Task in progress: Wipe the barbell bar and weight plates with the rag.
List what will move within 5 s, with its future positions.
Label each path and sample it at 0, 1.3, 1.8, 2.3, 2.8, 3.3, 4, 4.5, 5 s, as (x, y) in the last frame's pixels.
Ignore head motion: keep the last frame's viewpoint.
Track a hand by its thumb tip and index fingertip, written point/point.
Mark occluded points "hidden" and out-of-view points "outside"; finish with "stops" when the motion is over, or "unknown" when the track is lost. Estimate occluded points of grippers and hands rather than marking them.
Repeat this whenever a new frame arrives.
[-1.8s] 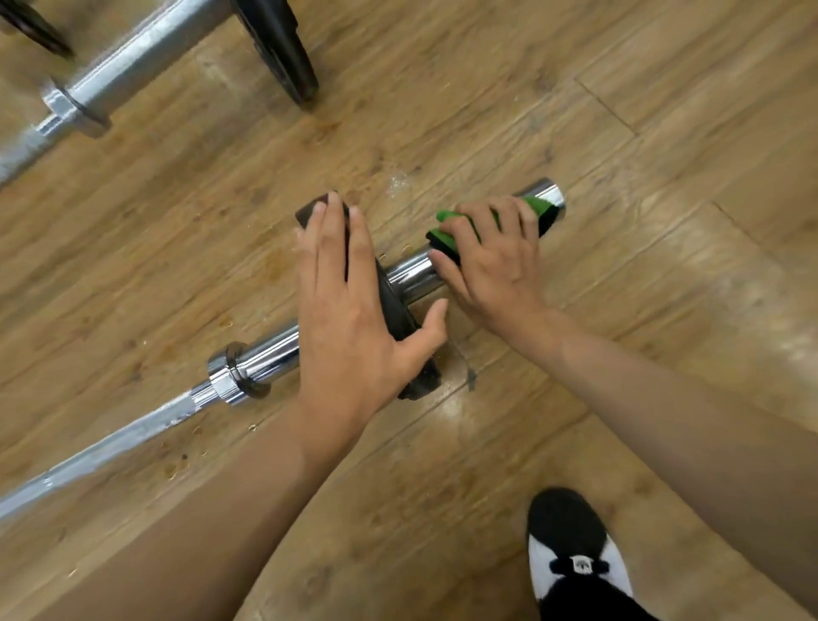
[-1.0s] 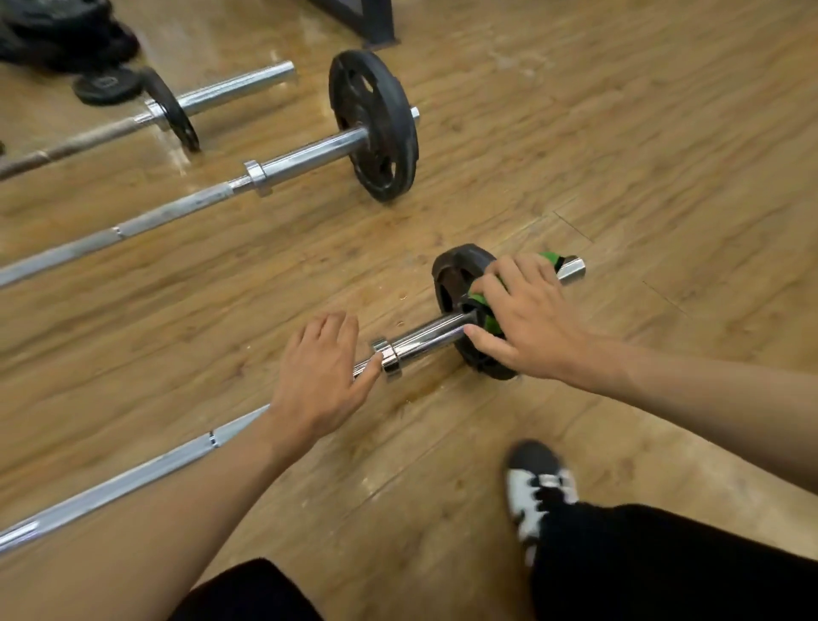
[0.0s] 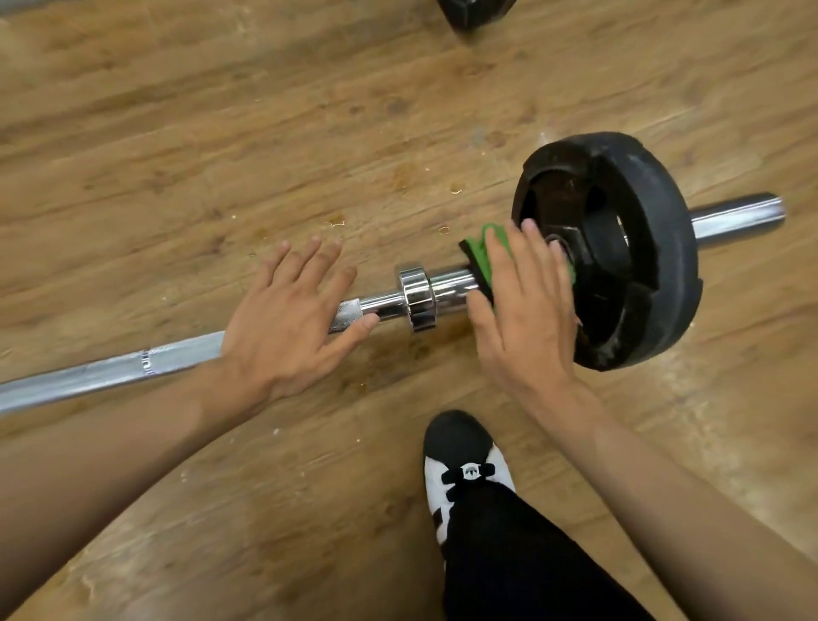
green and black rag: (501, 259) (488, 347) (502, 291) (451, 230) (449, 167) (468, 122) (464, 127) (484, 210) (488, 300)
chrome barbell with black weight plate: (364, 310) (383, 379) (368, 333) (359, 273) (346, 217) (339, 189) (338, 201) (355, 251) (382, 332)
left hand: (373, 312)/(342, 277) (383, 378)/(361, 334) (374, 327)/(352, 278) (361, 257)/(336, 217) (345, 199)/(323, 169) (335, 160)/(309, 150) (341, 171)/(308, 158) (361, 237)/(329, 211) (392, 335)/(368, 295)
right hand: (477, 278)/(496, 228) (427, 380)/(446, 322) (481, 316)/(504, 260) (417, 249)/(445, 201) (428, 201)/(440, 145) (447, 137)/(466, 103) (442, 117)/(445, 130) (427, 164)/(438, 187) (435, 320)/(444, 284)

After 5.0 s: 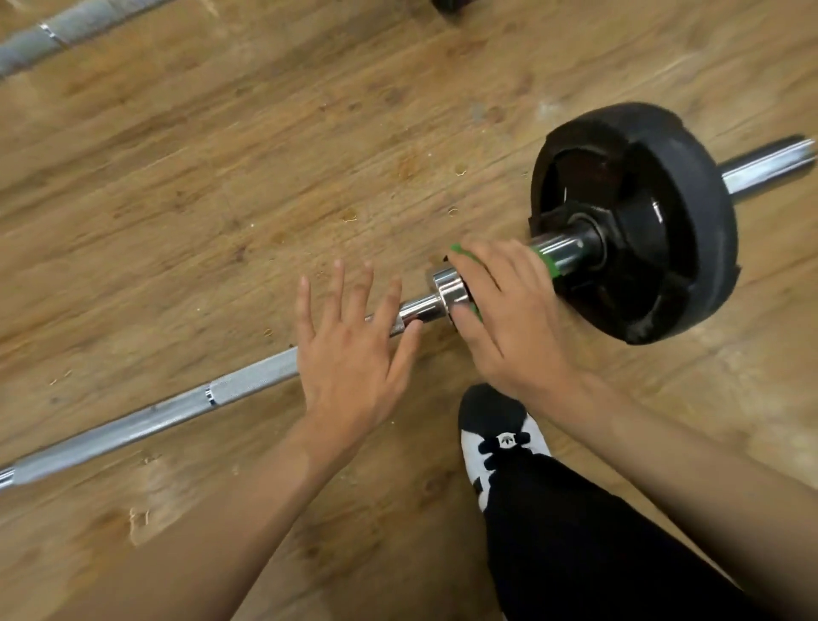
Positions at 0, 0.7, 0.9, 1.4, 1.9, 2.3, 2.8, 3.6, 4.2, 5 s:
green and black rag: (501, 269) (551, 365) (578, 324) (509, 315) (528, 235) (519, 181) (435, 148) (434, 159) (397, 206) (424, 230)
chrome barbell with black weight plate: (403, 314) (437, 399) (436, 397) (419, 353) (398, 292) (382, 251) (371, 204) (366, 215) (353, 245) (350, 265)
left hand: (412, 314)/(386, 281) (443, 408)/(415, 357) (444, 405)/(413, 353) (425, 355)/(397, 312) (408, 295)/(378, 256) (390, 236)/(360, 211) (369, 187)/(343, 173) (379, 201)/(348, 183) (303, 237)/(266, 207) (327, 326)/(313, 242)
right hand: (452, 292)/(457, 261) (481, 362)/(490, 349) (564, 336)/(573, 302) (483, 365)/(495, 298) (505, 267)/(547, 209) (502, 202)/(521, 155) (416, 179)/(429, 130) (420, 169)/(424, 155) (390, 177)/(376, 132) (413, 250)/(403, 210)

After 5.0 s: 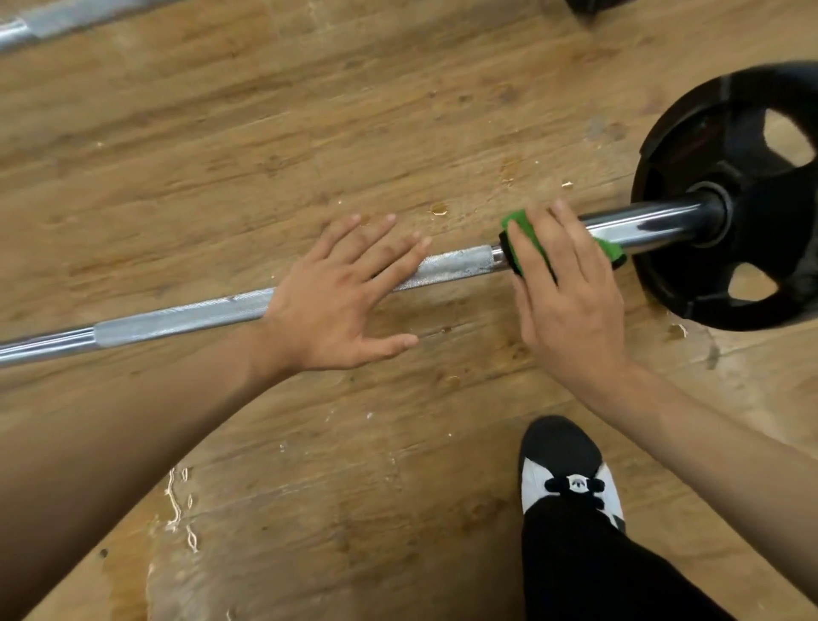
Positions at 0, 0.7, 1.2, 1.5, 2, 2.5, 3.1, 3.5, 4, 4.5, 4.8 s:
green and black rag: (543, 243) (552, 271) (573, 353) (568, 358) (581, 350) (564, 288) (545, 207) (530, 146) (513, 100) (513, 103) (527, 133)
chrome barbell with black weight plate: (454, 265) (469, 309) (489, 382) (503, 396) (499, 378) (481, 323) (463, 243) (451, 197) (439, 156) (438, 155) (450, 182)
left hand: (419, 325)/(417, 233) (426, 403)/(428, 291) (443, 443)/(473, 354) (456, 466)/(497, 381) (454, 438)/(495, 360) (454, 350)/(476, 289) (441, 237)/(423, 213) (423, 173)/(390, 173) (407, 122)/(381, 139) (406, 121)/(379, 144) (413, 156)/(386, 169)
right hand: (525, 262)/(525, 217) (537, 256)/(537, 244) (557, 362)/(565, 321) (558, 345)/(559, 304) (565, 362)/(566, 326) (529, 287)/(538, 267) (520, 235)/(540, 189) (515, 168)/(523, 129) (500, 108)/(494, 89) (493, 69)/(491, 100) (510, 160)/(510, 132)

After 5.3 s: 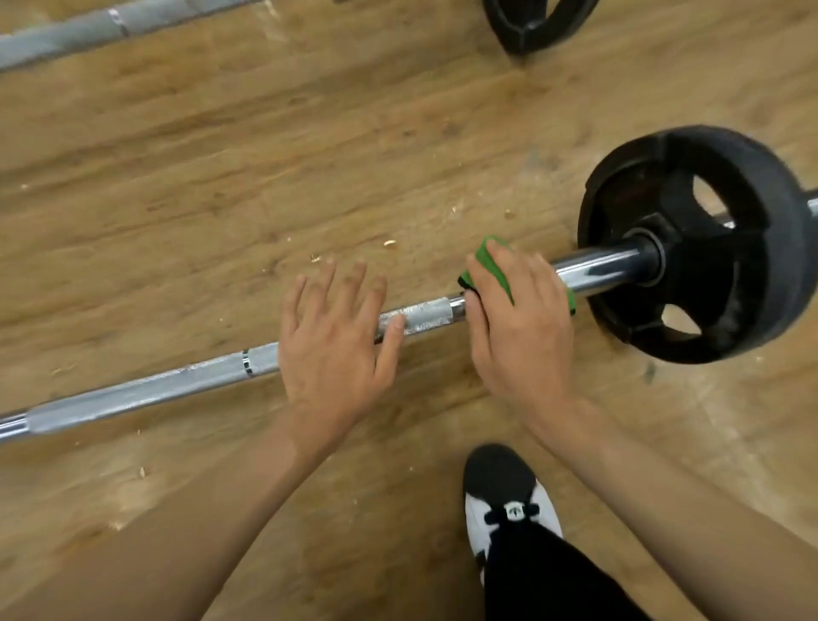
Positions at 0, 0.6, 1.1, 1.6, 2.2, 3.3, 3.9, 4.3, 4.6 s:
green and black rag: (501, 271) (537, 379) (546, 387) (522, 320) (492, 243) (480, 207) (497, 287) (481, 311) (430, 351)
chrome barbell with black weight plate: (422, 315) (447, 413) (450, 428) (435, 359) (419, 273) (411, 250) (432, 326) (384, 356) (346, 371)
left hand: (390, 305)/(367, 275) (419, 417)/(400, 370) (428, 437)/(408, 384) (416, 364)/(388, 318) (396, 261)/(364, 225) (392, 237)/(365, 207) (416, 329)/(387, 276) (326, 382)/(316, 307) (310, 379)/(296, 312)
right hand: (478, 285)/(477, 262) (518, 392)/(518, 359) (518, 389)/(510, 371) (497, 311)/(491, 291) (484, 267)/(479, 225) (470, 224)/(466, 210) (486, 273)/(485, 265) (459, 313)/(455, 284) (385, 345)/(382, 316)

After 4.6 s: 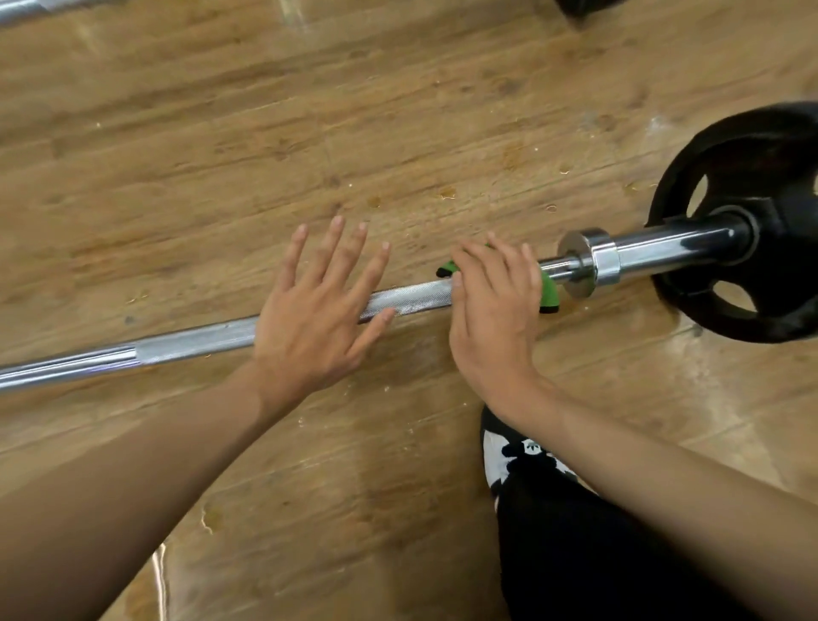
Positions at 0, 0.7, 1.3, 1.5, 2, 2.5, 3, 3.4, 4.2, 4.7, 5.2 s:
green and black rag: (505, 279) (500, 230) (495, 223) (464, 218) (436, 231) (506, 231) (500, 222) (492, 232) (514, 294) (508, 326) (491, 317)
chrome barbell with black weight plate: (422, 297) (429, 255) (404, 240) (400, 242) (388, 249) (407, 247) (401, 244) (405, 253) (401, 321) (404, 346) (394, 335)
left hand: (390, 300)/(375, 239) (382, 254)/(364, 202) (375, 228)/(349, 176) (374, 229)/(347, 177) (375, 234)/(347, 182) (378, 237)/(349, 188) (378, 234)/(350, 185) (379, 244)/(354, 192) (349, 320)/(327, 265) (353, 344)/(328, 286) (352, 329)/(319, 274)
right hand: (464, 270)/(457, 247) (479, 226)/(472, 206) (437, 215)/(454, 209) (450, 237)/(422, 211) (444, 259)/(400, 219) (424, 226)/(458, 209) (430, 222)/(439, 210) (447, 233)/(461, 208) (461, 285)/(487, 278) (448, 310)/(463, 308) (428, 311)/(440, 300)

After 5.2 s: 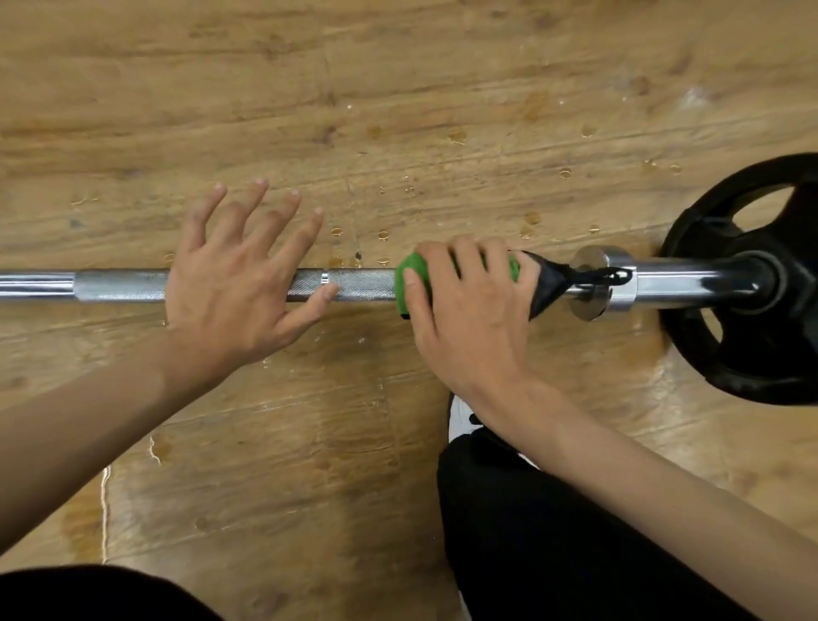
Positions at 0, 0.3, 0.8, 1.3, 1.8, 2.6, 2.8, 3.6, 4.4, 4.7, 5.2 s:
green and black rag: (486, 279) (516, 256) (501, 200) (477, 151) (476, 114) (482, 148) (508, 157) (477, 306) (390, 294) (402, 261) (395, 185)
chrome barbell with black weight plate: (377, 284) (387, 260) (381, 213) (373, 170) (369, 137) (381, 160) (385, 176) (378, 312) (331, 299) (345, 269) (336, 202)
left hand: (332, 271)/(302, 202) (334, 244)/(300, 179) (323, 181)/(295, 135) (320, 132)/(294, 97) (271, 93)/(244, 75) (274, 113)/(259, 91) (275, 138)/(262, 109) (288, 305)/(270, 255) (291, 292)/(274, 242) (293, 258)/(278, 207) (291, 190)/(300, 157)
right hand: (419, 263)/(433, 253) (448, 235)/(473, 231) (447, 171)/(461, 178) (425, 113)/(435, 132) (423, 79)/(439, 97) (440, 139)/(455, 116) (468, 136)/(474, 141) (451, 299)/(469, 265) (377, 265)/(390, 268) (396, 240)/(411, 232) (392, 152)/(401, 170)

